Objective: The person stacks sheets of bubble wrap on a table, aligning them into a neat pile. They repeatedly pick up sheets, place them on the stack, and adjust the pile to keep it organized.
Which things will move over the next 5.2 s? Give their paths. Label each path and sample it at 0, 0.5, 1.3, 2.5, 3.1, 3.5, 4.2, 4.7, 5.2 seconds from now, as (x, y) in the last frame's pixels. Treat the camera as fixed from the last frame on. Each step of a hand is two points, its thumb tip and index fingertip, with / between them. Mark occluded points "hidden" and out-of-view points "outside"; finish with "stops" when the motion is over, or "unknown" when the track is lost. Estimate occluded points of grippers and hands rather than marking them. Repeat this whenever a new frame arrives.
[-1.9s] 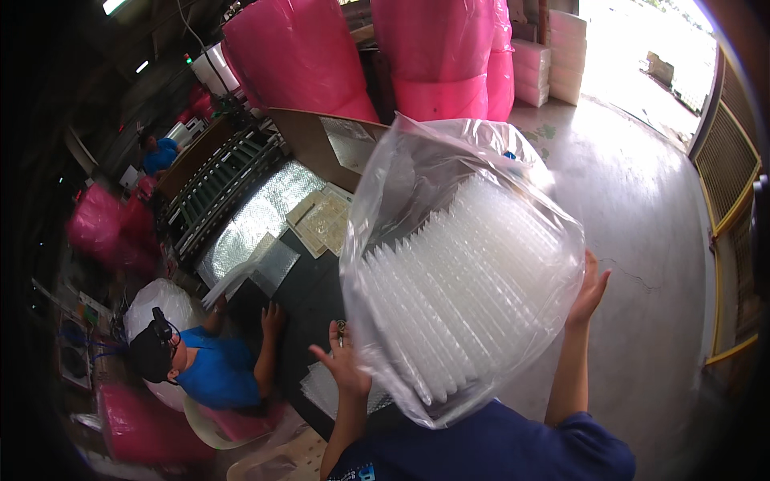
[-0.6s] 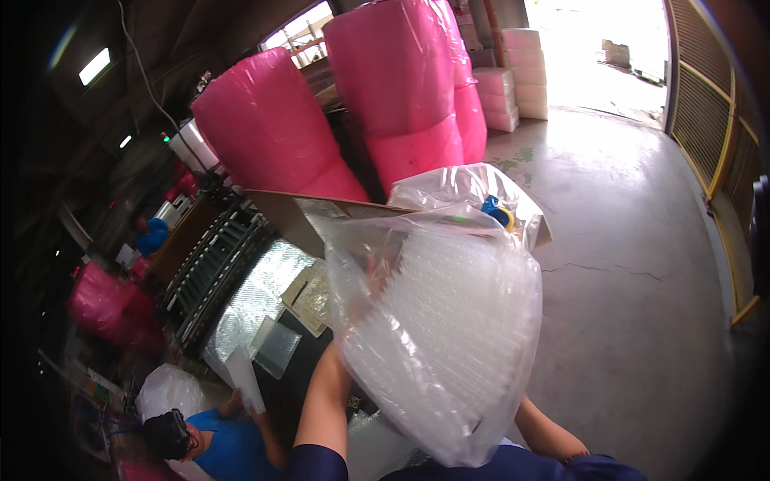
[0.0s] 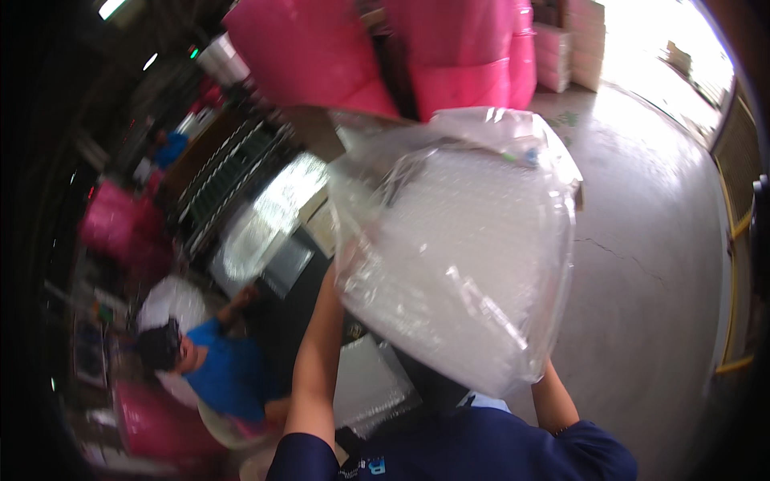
large clear plastic bag of bubble wrap sheets: (457, 262) (482, 273) stops
stack of bubble wrap sheets: (367, 382) (353, 389) (338, 451) (361, 441) (357, 444) (352, 441) (363, 443) stops
left hand: (369, 232)/(377, 226) (364, 419)/(369, 416) (353, 477)/(351, 473) (374, 449)/(364, 450) (371, 453)/(356, 450) (370, 452)/(361, 451) (377, 451)/(368, 448) (374, 449)/(352, 459) (378, 451)/(365, 451)
right hand: (527, 309)/(526, 304) (399, 378)/(395, 361) (372, 367)/(362, 349) (395, 412)/(388, 399) (354, 356)/(349, 345) (377, 455)/(356, 439) (352, 327)/(346, 320) (368, 382)/(354, 363) (347, 367)/(327, 352)

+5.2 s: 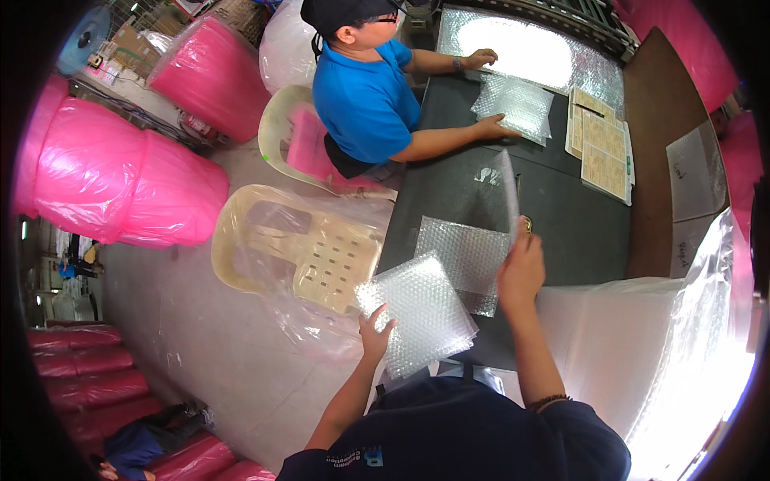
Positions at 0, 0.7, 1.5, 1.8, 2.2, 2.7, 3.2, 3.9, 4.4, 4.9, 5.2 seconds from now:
stack of bubble wrap sheets: (416, 314) (436, 313) (403, 308) (414, 305) (437, 295) (431, 292) (435, 305) (438, 295) (457, 301) (444, 311) (441, 299)
bubble wrap sheet: (463, 259) (463, 259) (466, 245) (469, 255) (532, 258) (520, 322) (503, 285) hidden hidden hidden hidden
left hand: (395, 321)/(384, 307) (406, 332)/(397, 304) (373, 320)/(367, 290) (398, 312)/(391, 282) (411, 294)/(401, 266) (407, 301)/(388, 282) (408, 306)/(395, 295) (412, 308)/(393, 291) (410, 323)/(409, 301) (409, 300)/(412, 286) (406, 303)/(410, 291)
right hand: (507, 256)/(515, 225) (477, 334)/(478, 285) (476, 287)/(491, 287) (482, 288)/(490, 286) (544, 300)/(549, 293) (579, 310)/(574, 310) (536, 303)/(533, 304) (429, 334)/(437, 333) (490, 333)/(504, 293) (476, 334)/(498, 291) (477, 314)/(494, 282)

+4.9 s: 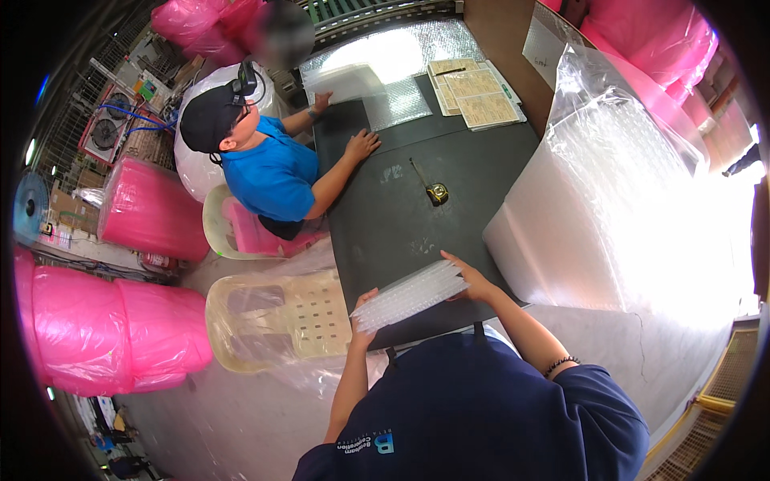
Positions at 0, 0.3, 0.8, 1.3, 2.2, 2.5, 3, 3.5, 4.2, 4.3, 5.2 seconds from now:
stack of bubble wrap sheets: (409, 296) (404, 289) (410, 294) (409, 291) (407, 287) (407, 285) (408, 298) (407, 292) (408, 303) (403, 308) (364, 329)
small pile of bubble wrap sheets: hidden hidden hidden hidden (335, 102) (335, 102) (335, 102) (335, 102) (335, 102) (335, 102) (407, 253)
left hand: (377, 303)/(375, 292) (380, 309)/(377, 297) (379, 308)/(376, 293) (383, 308)/(381, 296) (395, 320)/(386, 305) (392, 314)/(382, 301) (396, 332)/(386, 314) (396, 332)/(391, 315) (398, 333)/(387, 316) (395, 341)/(384, 325) (360, 353)/(349, 351)
right hand: (448, 300)/(443, 255) (441, 285)/(438, 250) (448, 281)/(449, 252) (443, 288)/(450, 245) (447, 298)/(445, 264) (448, 298)/(446, 265) (446, 301)/(442, 270) (447, 302)/(443, 271) (448, 313)/(442, 282) (448, 316)/(439, 284) (466, 257)/(468, 252)

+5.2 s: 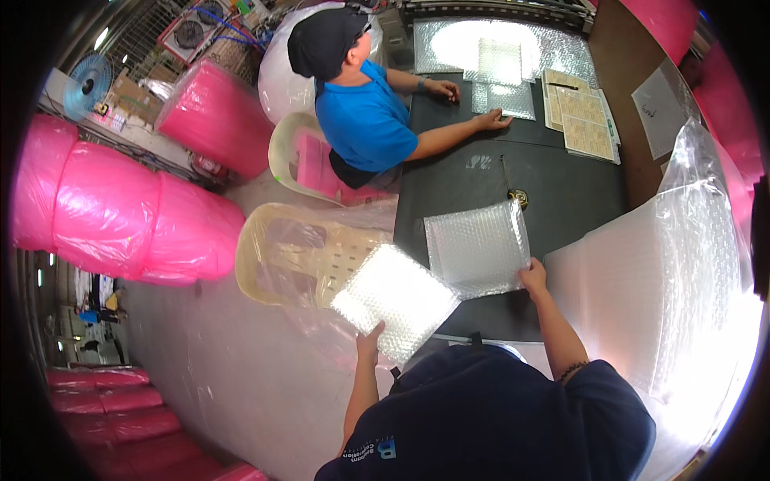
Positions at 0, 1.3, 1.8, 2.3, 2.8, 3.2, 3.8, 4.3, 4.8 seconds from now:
stack of bubble wrap sheets: (395, 303) (407, 301) (407, 303) (409, 301) (420, 286) (422, 284) (451, 283) (447, 269) (447, 268)
small pile of bubble wrap sheets: (478, 249) (482, 251) (482, 251) (493, 260) (505, 252) stops
left hand: (382, 325)/(370, 318) (397, 323)/(376, 312) (394, 322)/(377, 315) (396, 321)/(369, 314) (401, 313)/(384, 308) (410, 308)/(374, 316) (407, 296)/(405, 282) (420, 308)/(414, 289) (421, 306)/(414, 286)
right hand: (519, 270)/(522, 266) (508, 205)/(506, 188) (432, 279)/(435, 267) (487, 240)/(489, 220) (402, 314)/(400, 289) (442, 272)/(454, 246) (496, 287)/(504, 260) (457, 318)/(441, 294) (448, 309)/(431, 285)

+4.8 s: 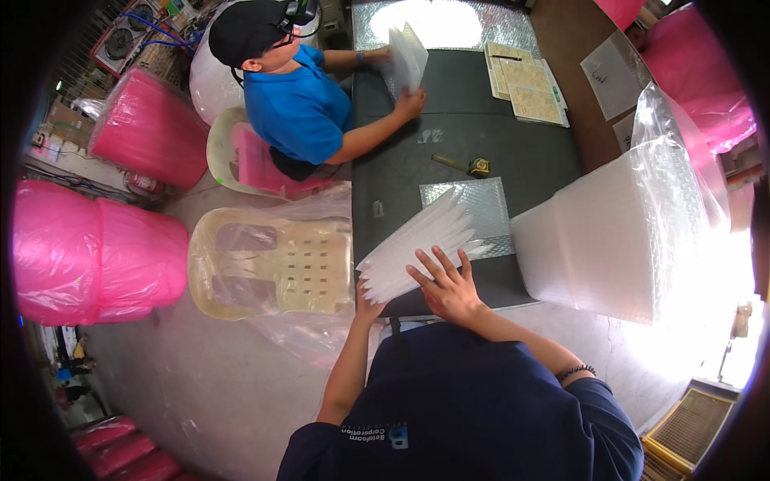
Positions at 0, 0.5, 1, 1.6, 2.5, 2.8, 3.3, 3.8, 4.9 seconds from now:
stack of bubble wrap sheets: (417, 248) (420, 247) (413, 253) (420, 232) (731, 255) (710, 254) (720, 317) (696, 231) (683, 193)
left hand: (393, 292)/(383, 272) (389, 283)/(386, 268) (394, 297)/(379, 267) (372, 265)/(364, 240) (727, 252)/(737, 180) (692, 236)/(695, 204) (663, 249)/(661, 229) (647, 254)/(644, 220) (658, 237)/(644, 224)
right hand: (430, 290)/(410, 268) (425, 292)/(408, 254) (419, 281)/(399, 234) (508, 214)/(469, 182) (686, 319)/(699, 302) (698, 319)/(699, 302) (695, 325)/(693, 310) (702, 282)/(701, 276) (690, 240)/(703, 209)

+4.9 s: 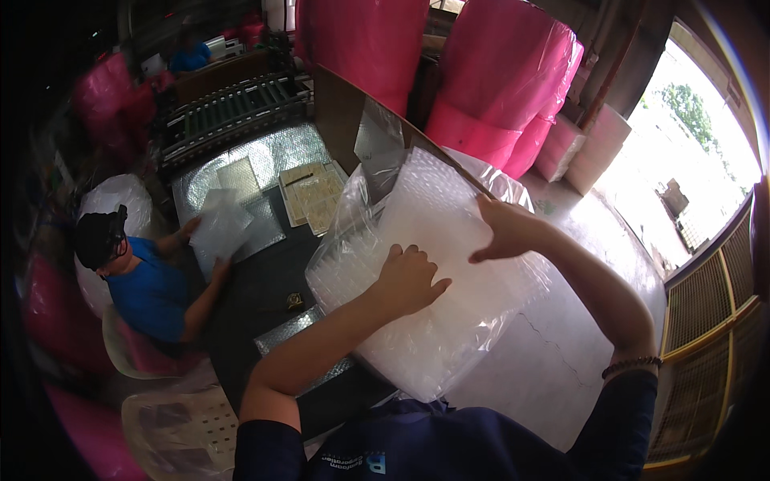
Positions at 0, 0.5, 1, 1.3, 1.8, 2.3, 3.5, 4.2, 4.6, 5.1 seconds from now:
large clear plastic bag of bubble wrap sheets: (421, 283) (421, 283) (421, 283) (421, 283) (421, 283) (407, 285) (427, 290) (419, 300) (418, 295) (417, 293)
stack of bubble wrap sheets: (445, 222) (420, 236) (439, 241) (430, 259) (435, 259) hidden hidden hidden hidden hidden
left hand: (441, 282)/(423, 279) (417, 269)/(400, 281) (442, 271)/(442, 248) (433, 303)/(430, 279) (436, 294)/(435, 269) (388, 240)/(385, 211) (430, 232)/(415, 201) (438, 251)/(438, 226) (433, 228)/(426, 206) (439, 198)/(423, 202)
right hand: (480, 259)/(486, 214) (446, 278)/(446, 251) (452, 271)/(446, 251) (446, 286)/(447, 282) (457, 271)/(452, 266) (441, 262)/(442, 224) (450, 271)/(453, 236) (453, 285)/(456, 288) (456, 275)/(456, 273) (524, 290)/(544, 271)

